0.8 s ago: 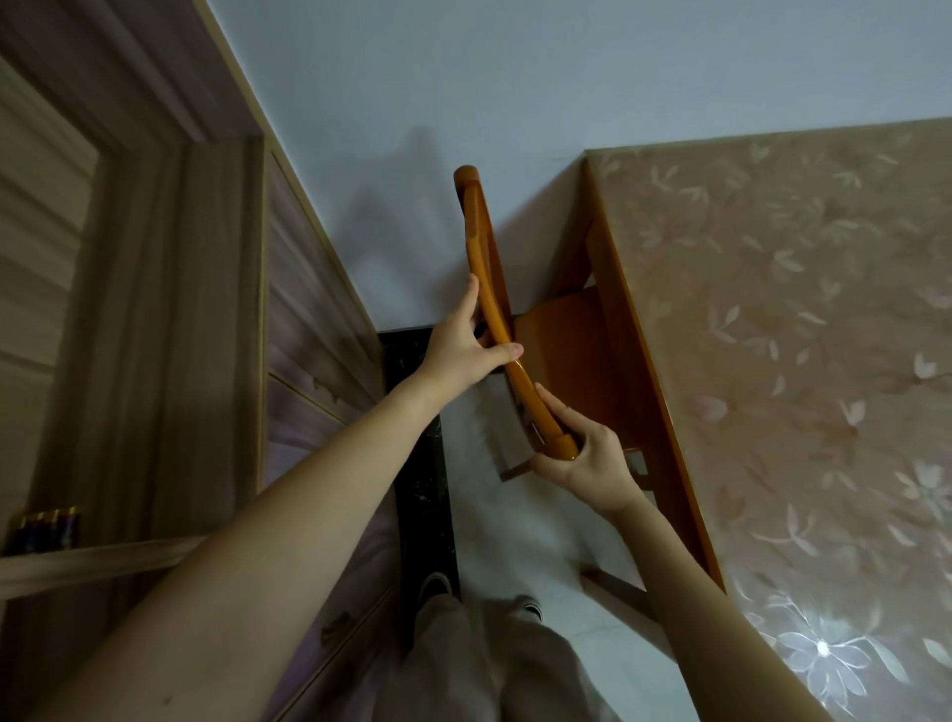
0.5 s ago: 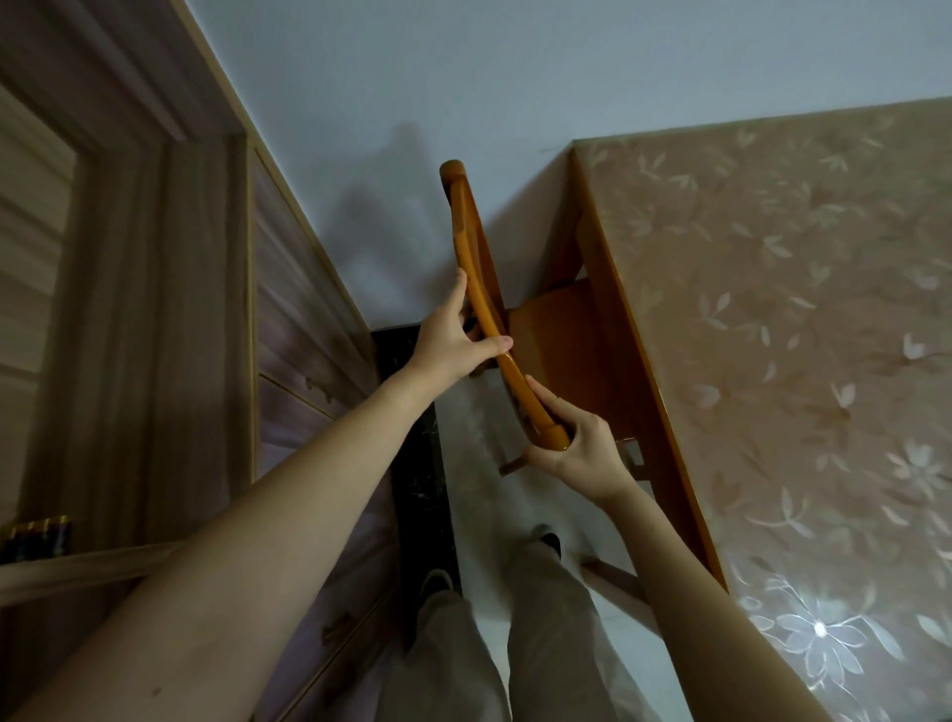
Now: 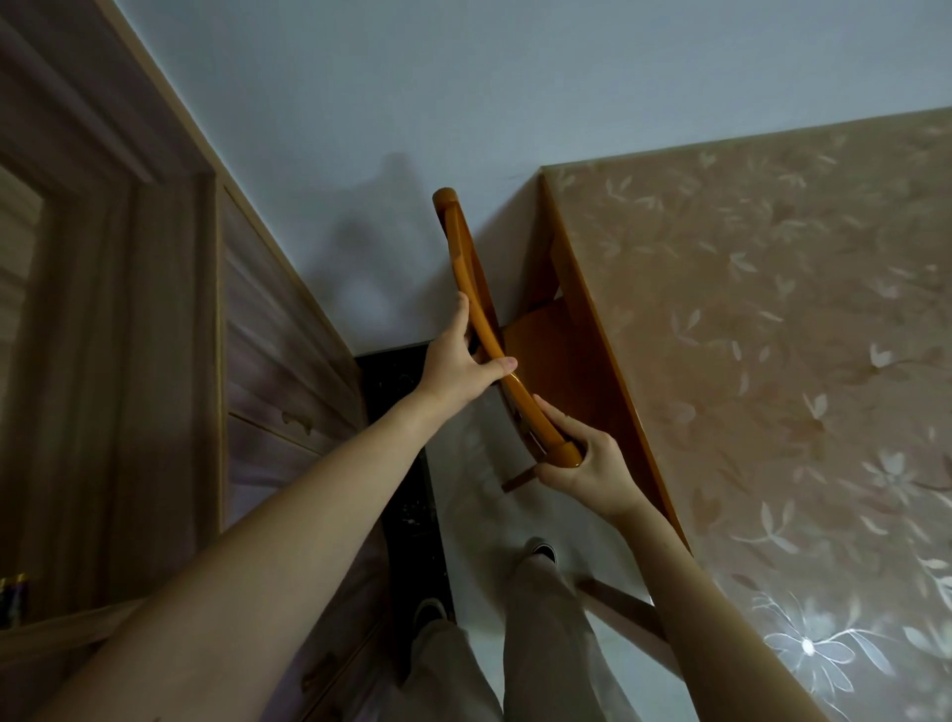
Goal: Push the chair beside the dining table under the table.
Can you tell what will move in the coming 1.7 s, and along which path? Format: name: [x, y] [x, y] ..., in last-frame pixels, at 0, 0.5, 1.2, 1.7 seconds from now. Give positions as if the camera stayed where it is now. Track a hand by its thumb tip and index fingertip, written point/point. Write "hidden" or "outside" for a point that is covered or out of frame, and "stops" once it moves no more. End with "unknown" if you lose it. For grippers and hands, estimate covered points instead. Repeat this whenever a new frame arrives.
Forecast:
orange wooden chair: [503, 351] [521, 330] [564, 291] [568, 290]
left hand: [514, 362]/[460, 295] [533, 339]/[484, 274] [575, 299]/[529, 241] [575, 296]/[532, 243]
right hand: [536, 466]/[534, 394] [554, 439]/[555, 371] [591, 393]/[594, 332] [588, 390]/[593, 329]

